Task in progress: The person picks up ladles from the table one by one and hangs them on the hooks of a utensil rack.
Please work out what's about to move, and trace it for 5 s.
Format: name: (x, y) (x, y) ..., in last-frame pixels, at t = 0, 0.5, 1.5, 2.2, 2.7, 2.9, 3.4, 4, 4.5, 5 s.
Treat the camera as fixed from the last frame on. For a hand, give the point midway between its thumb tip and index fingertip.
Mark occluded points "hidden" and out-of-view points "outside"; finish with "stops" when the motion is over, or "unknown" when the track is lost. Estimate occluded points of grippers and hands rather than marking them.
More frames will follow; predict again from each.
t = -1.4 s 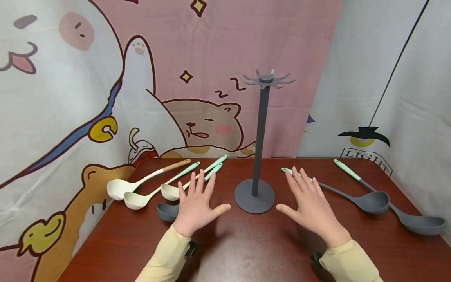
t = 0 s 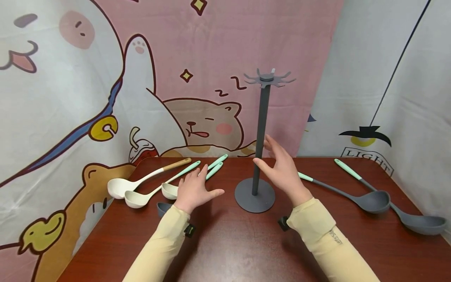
gray ladle with mint handle: (190, 193) (190, 193) (190, 193) (190, 193) (190, 193) (190, 193) (191, 191) (192, 191) (199, 188) (208, 183)
left hand: (216, 178) (215, 178) (214, 182) (212, 184) (210, 186) (208, 185) (205, 182) (205, 181) (210, 181) (216, 179)

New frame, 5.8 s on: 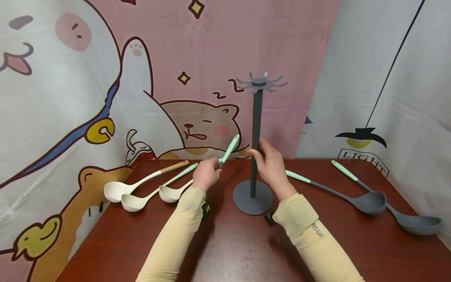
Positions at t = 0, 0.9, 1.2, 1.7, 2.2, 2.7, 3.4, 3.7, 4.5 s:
gray ladle with mint handle: (215, 171) (221, 156) (223, 152) (225, 144) (225, 137) (223, 130) (227, 129) (227, 128) (236, 132)
left hand: (222, 170) (226, 154) (228, 148) (230, 141) (231, 135) (229, 128) (233, 126) (233, 127) (241, 130)

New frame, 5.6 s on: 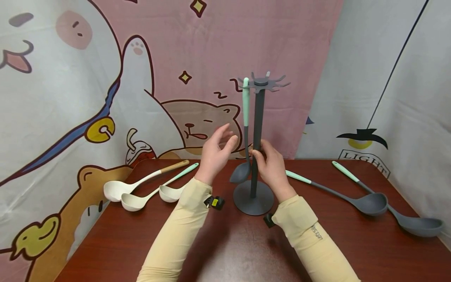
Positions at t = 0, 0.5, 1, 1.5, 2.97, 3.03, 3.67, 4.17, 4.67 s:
left hand: (236, 131) (228, 136) (223, 145) (221, 151) (209, 163) (209, 163) (208, 169) (206, 175) (203, 178)

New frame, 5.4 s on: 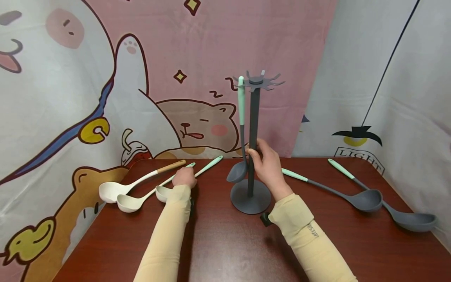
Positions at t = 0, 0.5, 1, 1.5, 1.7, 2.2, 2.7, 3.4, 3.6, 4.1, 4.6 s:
cream ladle with mint handle: (187, 181) (187, 181) (188, 181) (192, 178) (193, 176) (199, 170) (201, 166) (202, 161) (203, 159) (204, 152) (206, 143)
left hand: (195, 179) (194, 179) (194, 178) (196, 177) (198, 175) (203, 170) (206, 165) (205, 161) (206, 159) (206, 154) (209, 147)

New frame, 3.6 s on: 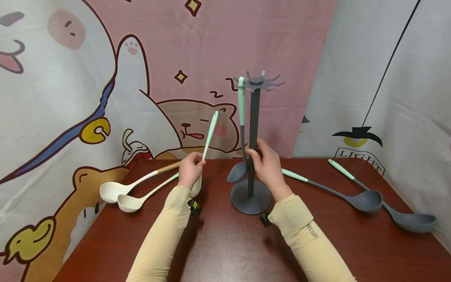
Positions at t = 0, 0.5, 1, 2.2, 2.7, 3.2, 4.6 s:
cream ladle with mint handle: (203, 159) (204, 152) (206, 143) (215, 137) (220, 141) (224, 142) (233, 146)
left hand: (206, 160) (207, 154) (210, 147) (220, 147) (225, 151) (229, 153) (236, 156)

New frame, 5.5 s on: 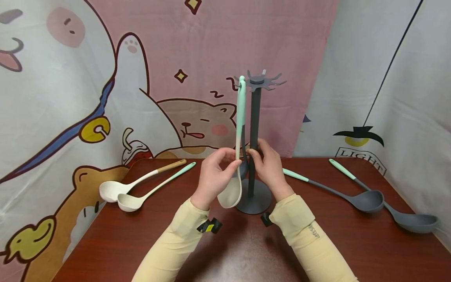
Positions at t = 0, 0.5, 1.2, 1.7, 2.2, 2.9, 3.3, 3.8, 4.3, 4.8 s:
left hand: (243, 159) (232, 159) (208, 167) (194, 170) (186, 172) (180, 172) unknown

